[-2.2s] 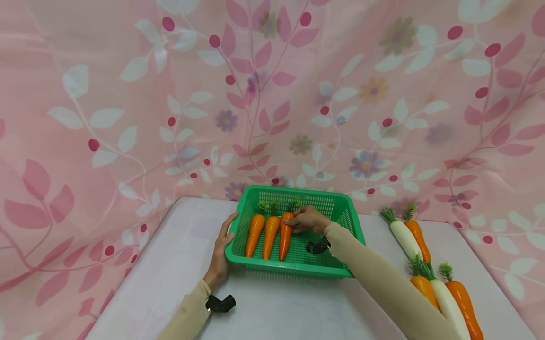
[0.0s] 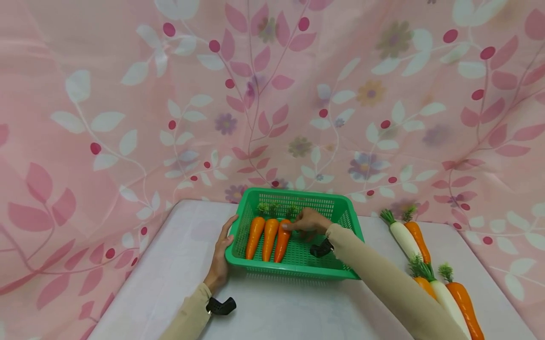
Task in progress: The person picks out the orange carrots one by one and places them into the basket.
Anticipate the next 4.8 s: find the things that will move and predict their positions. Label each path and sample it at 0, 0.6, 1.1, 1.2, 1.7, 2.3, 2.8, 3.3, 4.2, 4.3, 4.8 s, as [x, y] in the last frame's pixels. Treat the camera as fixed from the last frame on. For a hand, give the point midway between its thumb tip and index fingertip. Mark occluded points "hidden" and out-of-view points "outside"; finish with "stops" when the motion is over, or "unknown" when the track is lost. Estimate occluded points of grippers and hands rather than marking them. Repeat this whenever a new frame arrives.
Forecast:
light orange carrot: [428, 292] [428, 292] [428, 292] [428, 292] [428, 292] [428, 292] [428, 292] [428, 292] [434, 308] [431, 306] [424, 301]
right hand: [287, 231] [300, 225] [322, 214] [329, 212] [365, 223] [399, 249] [415, 260] [415, 283] [407, 281] [405, 279] [401, 272]

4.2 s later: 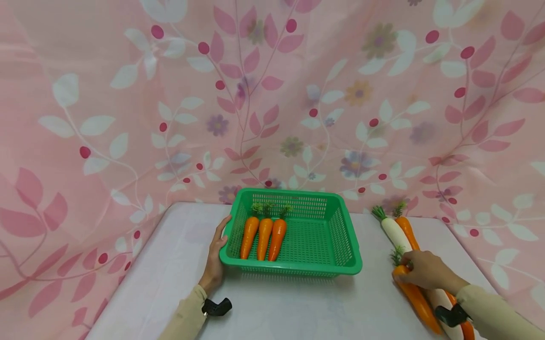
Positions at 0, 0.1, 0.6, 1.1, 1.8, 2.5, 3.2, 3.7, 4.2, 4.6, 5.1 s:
light orange carrot: [416, 297] [413, 294] [407, 289] [392, 267] [372, 244] [353, 232] [325, 226] [310, 230] [300, 234] [297, 236] [293, 239]
right hand: [398, 275] [396, 273] [392, 266] [388, 247] [369, 226] [351, 212] [326, 207] [309, 210] [299, 215] [297, 219] [293, 222]

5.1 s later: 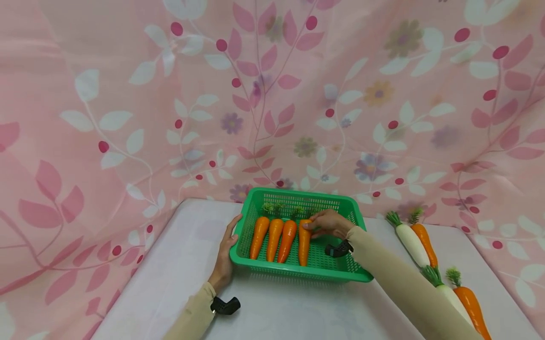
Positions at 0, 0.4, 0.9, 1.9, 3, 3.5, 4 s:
right hand: [304, 224] [302, 227] [301, 229] [301, 229] [311, 224] [349, 207] [410, 218]

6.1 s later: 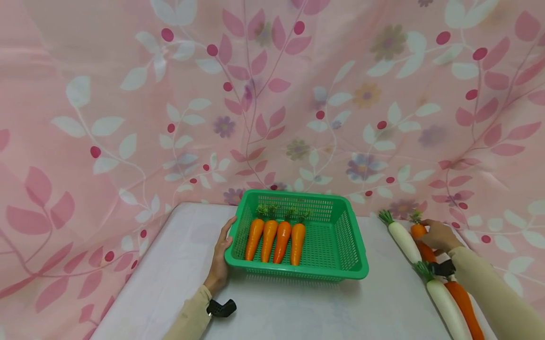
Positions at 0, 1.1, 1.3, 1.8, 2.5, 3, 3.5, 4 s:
orange carrot: [423, 244] [423, 227] [419, 225] [405, 222] [376, 218] [358, 220] [338, 224] [323, 231]
right hand: [420, 234] [428, 217] [424, 214] [406, 210] [378, 205] [360, 205] [340, 210] [325, 215]

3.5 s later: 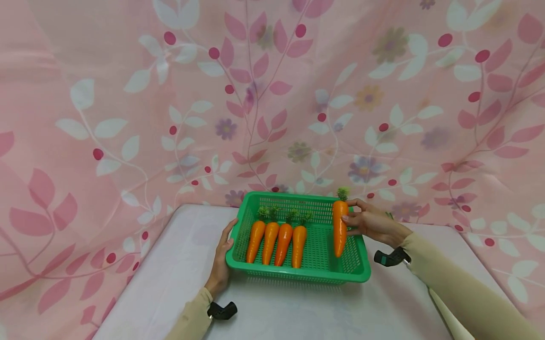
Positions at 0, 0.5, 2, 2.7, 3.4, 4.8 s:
orange carrot: [340, 227] [324, 233] [317, 245] stops
right hand: [342, 212] [326, 218] [318, 232] [316, 234] [313, 242] [321, 238]

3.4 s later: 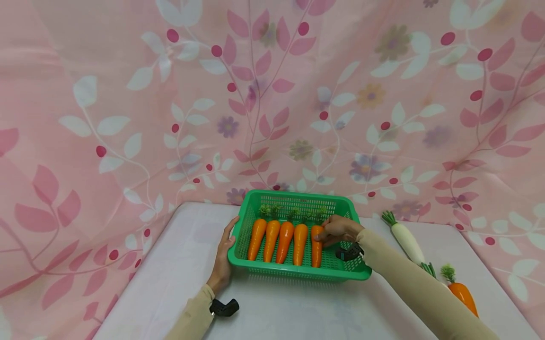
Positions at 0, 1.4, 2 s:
right hand: [314, 240] [322, 236] [333, 218]

